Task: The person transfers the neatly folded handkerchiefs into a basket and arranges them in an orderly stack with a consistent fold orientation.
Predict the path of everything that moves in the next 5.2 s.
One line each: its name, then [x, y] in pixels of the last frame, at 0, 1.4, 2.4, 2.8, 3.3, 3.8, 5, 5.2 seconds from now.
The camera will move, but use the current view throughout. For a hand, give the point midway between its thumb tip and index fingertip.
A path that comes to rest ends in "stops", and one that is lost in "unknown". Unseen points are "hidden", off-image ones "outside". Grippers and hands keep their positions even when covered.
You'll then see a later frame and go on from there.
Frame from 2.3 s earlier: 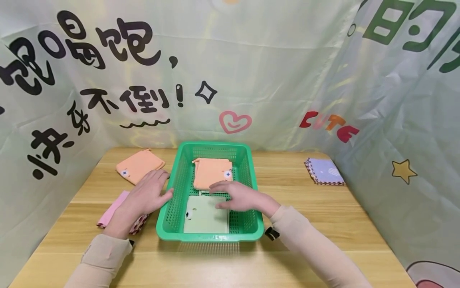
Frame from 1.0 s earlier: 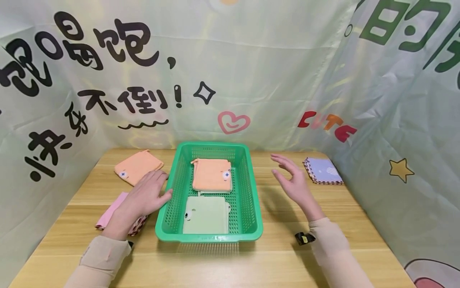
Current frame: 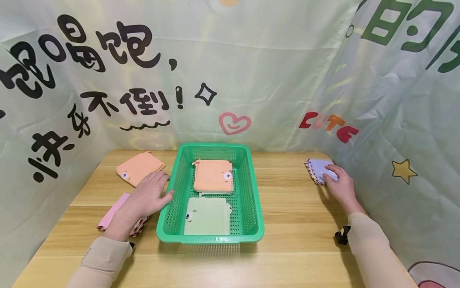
lavender-blue handkerchief with checkered trim: [322, 171] [321, 173] [317, 170] [309, 164] [298, 157] [284, 155] [229, 173] [219, 184]
right hand: [330, 170] [336, 177] [331, 170] [325, 165] [313, 159] [299, 157] [243, 176] [233, 184]

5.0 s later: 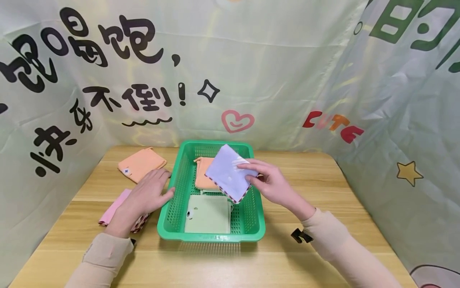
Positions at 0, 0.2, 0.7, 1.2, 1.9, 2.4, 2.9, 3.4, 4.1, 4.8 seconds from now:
lavender-blue handkerchief with checkered trim: [231, 172] [221, 182] [203, 207] [205, 211] [209, 209] stops
right hand: [245, 175] [235, 182] [216, 204] [215, 207] [221, 201] [220, 199] [229, 179] [253, 168] [257, 172] [257, 172]

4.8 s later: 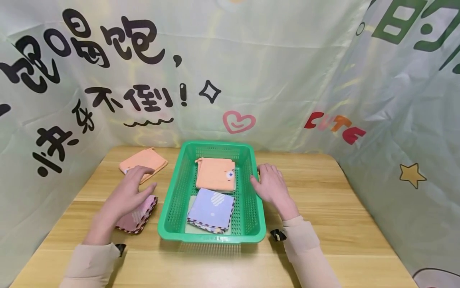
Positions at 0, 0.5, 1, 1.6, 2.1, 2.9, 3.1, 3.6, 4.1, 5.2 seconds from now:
pink handkerchief with checkered trim: [132, 214] [132, 214] [132, 214] [132, 211] [132, 211] [142, 202] [144, 197] [147, 180] [174, 175] [217, 210]
left hand: [158, 179] [143, 190] [137, 200] [137, 201] [137, 200] [138, 193] [139, 188] [140, 169] [166, 165] [217, 201]

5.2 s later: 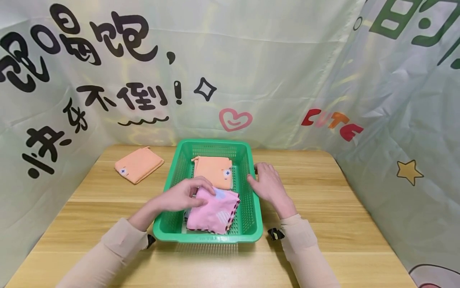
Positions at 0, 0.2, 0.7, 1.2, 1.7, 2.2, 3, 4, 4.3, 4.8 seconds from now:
left hand: [214, 200] [213, 198] [210, 192] [208, 196] [211, 192] [196, 170] [150, 154] [128, 159] [130, 163] [131, 165]

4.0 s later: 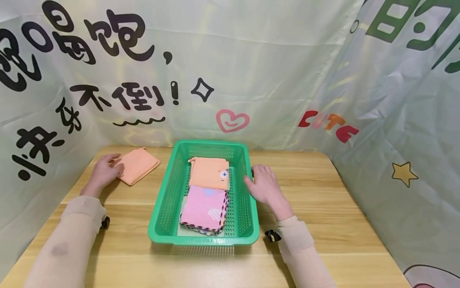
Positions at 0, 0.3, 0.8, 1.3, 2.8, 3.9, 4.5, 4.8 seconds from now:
peach handkerchief with small patch: [135, 166] [135, 166] [135, 168] [136, 170] [144, 159] [191, 157] [215, 170] [210, 171]
left hand: [124, 160] [125, 164] [126, 167] [127, 167] [135, 150] [184, 147] [210, 156] [208, 155]

